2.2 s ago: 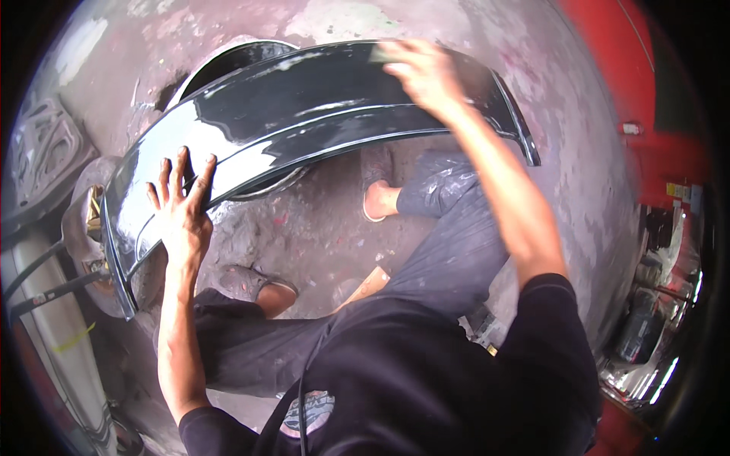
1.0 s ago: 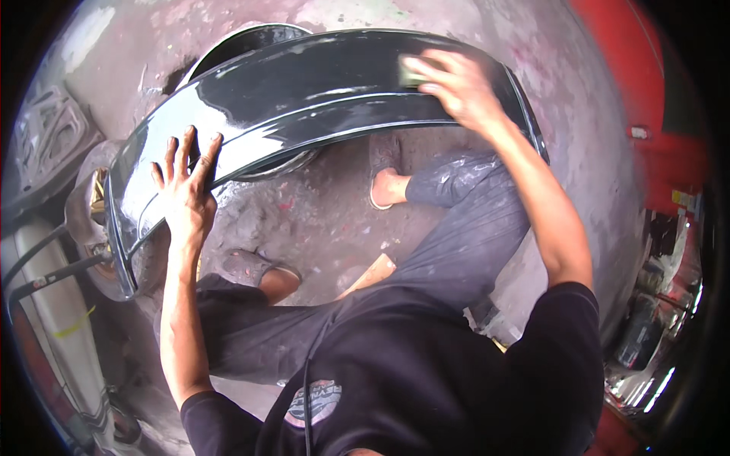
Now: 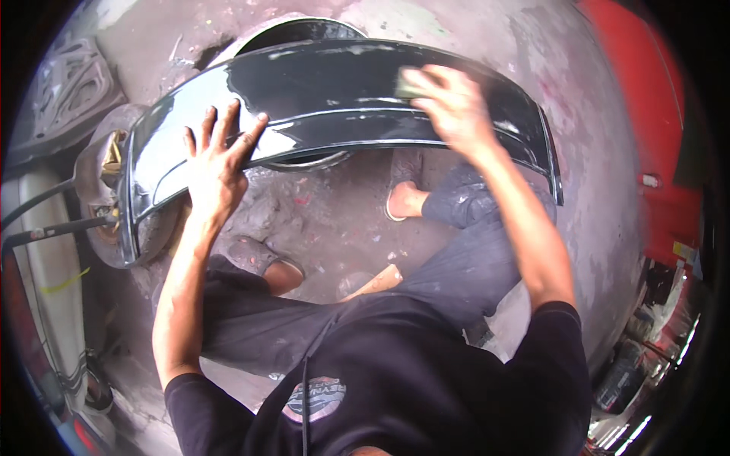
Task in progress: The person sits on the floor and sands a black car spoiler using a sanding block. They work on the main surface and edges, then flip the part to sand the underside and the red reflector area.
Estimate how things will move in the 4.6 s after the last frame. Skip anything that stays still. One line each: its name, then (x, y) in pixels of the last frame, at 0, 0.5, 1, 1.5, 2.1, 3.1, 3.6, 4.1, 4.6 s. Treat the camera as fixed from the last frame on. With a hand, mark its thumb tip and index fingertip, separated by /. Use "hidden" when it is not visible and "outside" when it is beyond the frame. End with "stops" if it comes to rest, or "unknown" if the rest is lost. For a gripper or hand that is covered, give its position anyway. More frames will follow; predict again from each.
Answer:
black car spoiler: (340, 93) (316, 98) (356, 90) (362, 88) (339, 91) (305, 91) (303, 99) (290, 95) (262, 115)
sanding block: (407, 83) (478, 72) (520, 86) (536, 100) (444, 82) (409, 101) (400, 96) (402, 96) (404, 92)
left hand: (226, 158)/(261, 118) (231, 158)/(265, 115) (223, 162)/(261, 116) (219, 160)/(256, 118) (266, 156)/(258, 113) (168, 143)/(148, 131) (266, 107)/(258, 78) (155, 177)/(138, 162) (232, 181)/(219, 151)
right hand: (418, 101)/(409, 75) (472, 82)/(466, 62) (502, 82)/(500, 68) (526, 101)/(527, 86) (445, 97)/(444, 68) (417, 117)/(410, 87) (407, 112)/(398, 80) (407, 110)/(402, 78) (408, 106)/(406, 74)

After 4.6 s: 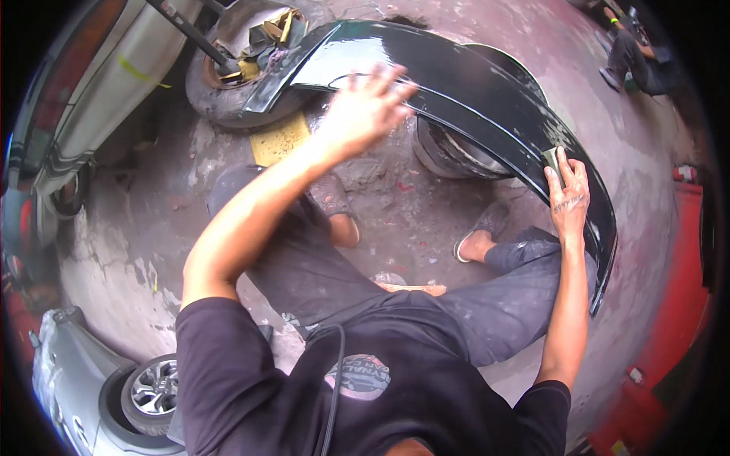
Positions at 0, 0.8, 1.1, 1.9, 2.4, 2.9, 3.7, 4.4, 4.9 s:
black car spoiler: (468, 93) (481, 100) (478, 99) (468, 99) (464, 95) (459, 78) (466, 85) (513, 129) (498, 124)
sanding block: (552, 160) (551, 155) (551, 155) (518, 153) (493, 135) (430, 97) (479, 125) (488, 125) (568, 196)
left hand: (404, 114)/(413, 87) (452, 131)/(462, 104) (388, 97)/(395, 78) (316, 54)/(295, 42) (319, 55)/(302, 44) (319, 60)/(325, 46) (350, 55)/(316, 42) (328, 46)/(313, 43) (317, 45)/(301, 40)
right hand: (549, 169)/(560, 149) (549, 168)/(558, 144) (548, 170)/(557, 146) (518, 171)/(517, 139) (495, 154)/(490, 121) (440, 120)/(427, 89) (478, 141)/(471, 109) (486, 149)/(489, 121) (559, 208)/(564, 184)

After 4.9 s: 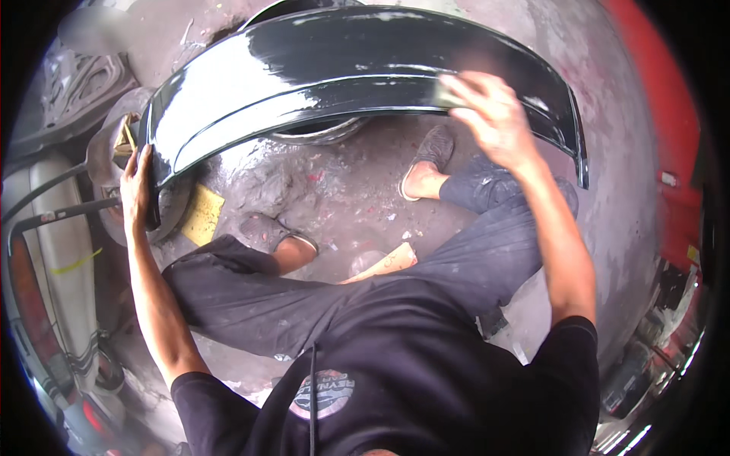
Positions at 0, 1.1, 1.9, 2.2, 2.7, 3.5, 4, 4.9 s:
black car spoiler: (348, 62) (340, 59) (327, 55) (333, 54) (330, 55) (315, 60) (286, 59) (289, 52)
sanding block: (447, 91) (528, 106) (406, 92) (532, 113) (567, 105) (580, 135) (580, 130) (368, 64)
left hand: (146, 151)/(139, 150) (122, 173)/(124, 170) (120, 174)/(124, 170) (121, 169)/(125, 166) (135, 158)/(128, 150) (485, 139)/(472, 87) (179, 146)/(154, 132) (157, 188)/(160, 192)
right hand: (447, 111)/(434, 81) (523, 124)/(520, 97) (422, 117)/(417, 91) (522, 125)/(527, 103) (566, 112)/(571, 101) (585, 125)/(581, 120) (585, 120)/(583, 116) (381, 38)/(366, 37)

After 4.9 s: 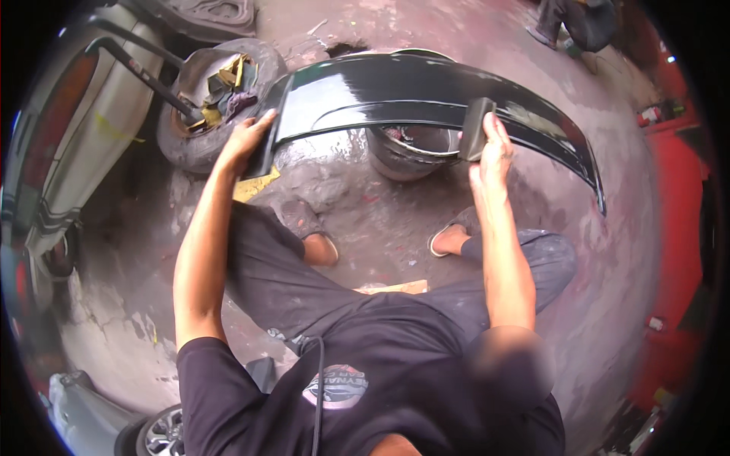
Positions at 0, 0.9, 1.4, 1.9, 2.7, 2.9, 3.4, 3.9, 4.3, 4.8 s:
black car spoiler: (424, 91) (395, 99) (403, 101) (411, 103) (395, 103) (398, 99) (393, 99) (408, 90) (405, 91) (391, 93)
sanding block: (476, 128) (400, 121) hidden hidden (410, 111) (410, 113) (411, 115) (409, 113) (405, 120) (407, 113)
left hand: (272, 114)/(258, 123) (329, 153)/(302, 138) (345, 150)/(313, 135) (345, 146)/(317, 132) (350, 155)/(304, 142) (329, 117)/(311, 124) (307, 130)/(318, 128) (315, 121)/(324, 122) (352, 112)/(327, 88) (341, 113)/(311, 110)
right hand: (493, 115)/(482, 110) (412, 132)/(395, 103) (354, 96)/(382, 96) (383, 166)/(368, 146) (404, 124)/(392, 99) (406, 129)/(395, 103) (409, 127)/(398, 101) (405, 128)/(394, 102) (403, 135)/(392, 109) (405, 129)/(395, 103)

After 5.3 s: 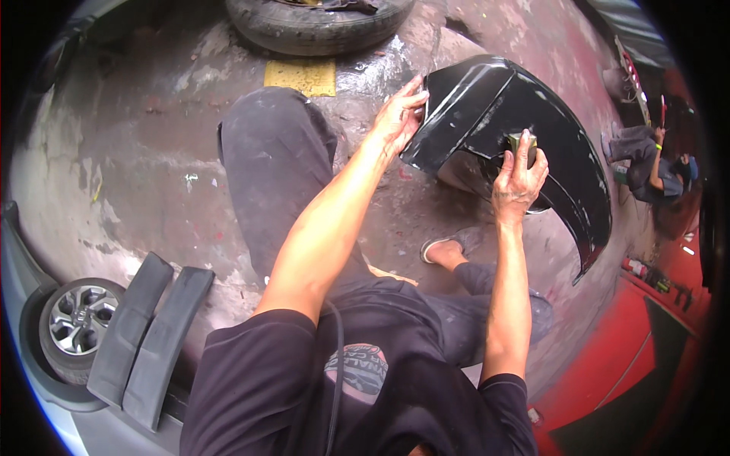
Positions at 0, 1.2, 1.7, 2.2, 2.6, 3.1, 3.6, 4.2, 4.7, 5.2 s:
black car spoiler: (519, 120) (511, 129) (517, 128) (554, 154) (566, 162) (554, 152) (558, 155) (576, 186) (574, 167) (581, 161)
sanding block: (522, 147) (533, 141) (525, 137) (524, 130) (553, 144) (571, 227) (567, 210) (591, 230) (608, 216) (610, 223)
left hand: (427, 94)/(424, 78) (431, 92)/(437, 84) (436, 91)/(429, 81) (489, 127)/(495, 87) (439, 139)/(487, 107) (380, 65)/(433, 40) (487, 121)/(523, 113) (529, 122)/(547, 115) (564, 119)/(556, 91) (585, 113)/(574, 92)
right hand: (508, 152)/(523, 129) (531, 144)/(540, 119) (518, 144)/(529, 118) (508, 139)/(522, 116) (541, 155)/(559, 141) (582, 227)/(586, 223) (578, 211)/(582, 206) (604, 233)/(606, 223) (623, 217)/(629, 207) (621, 221)/(628, 217)

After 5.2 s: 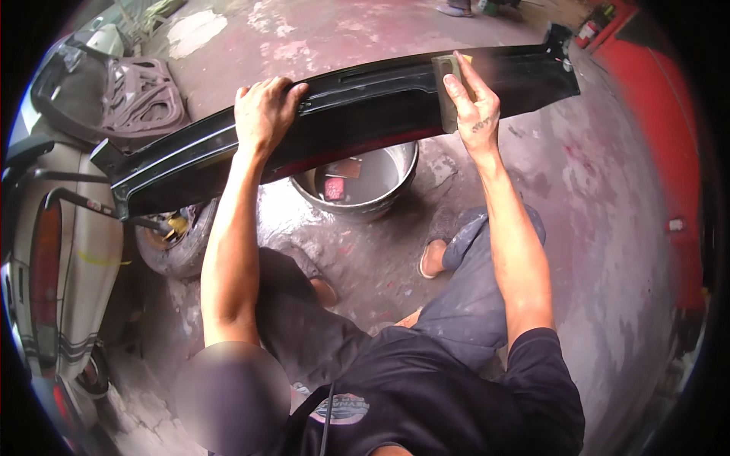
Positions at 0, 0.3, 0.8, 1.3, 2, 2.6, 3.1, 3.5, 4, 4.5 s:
black car spoiler: (354, 114) (369, 105) (361, 126) (368, 153) (372, 144) (352, 153) (336, 152) (334, 158) (330, 157) (337, 150)
sanding block: (448, 91) (426, 104) (501, 114) (479, 141) (476, 141) (475, 139) (487, 144) stops
left hand: (307, 89)/(291, 89) (300, 78)/(288, 83) (297, 87)/(283, 99) (321, 114)/(305, 122) (401, 177)/(401, 141) (275, 191)/(249, 166) (272, 188)/(249, 164) (264, 199)/(234, 180) (239, 230)/(207, 201) (218, 164)/(193, 154)
right hand: (445, 75)/(455, 54) (424, 113)/(440, 72) (493, 115)/(508, 90) (483, 148)/(478, 126) (476, 154)/(472, 133) (475, 150)/(474, 127) (486, 143)/(483, 121) stops

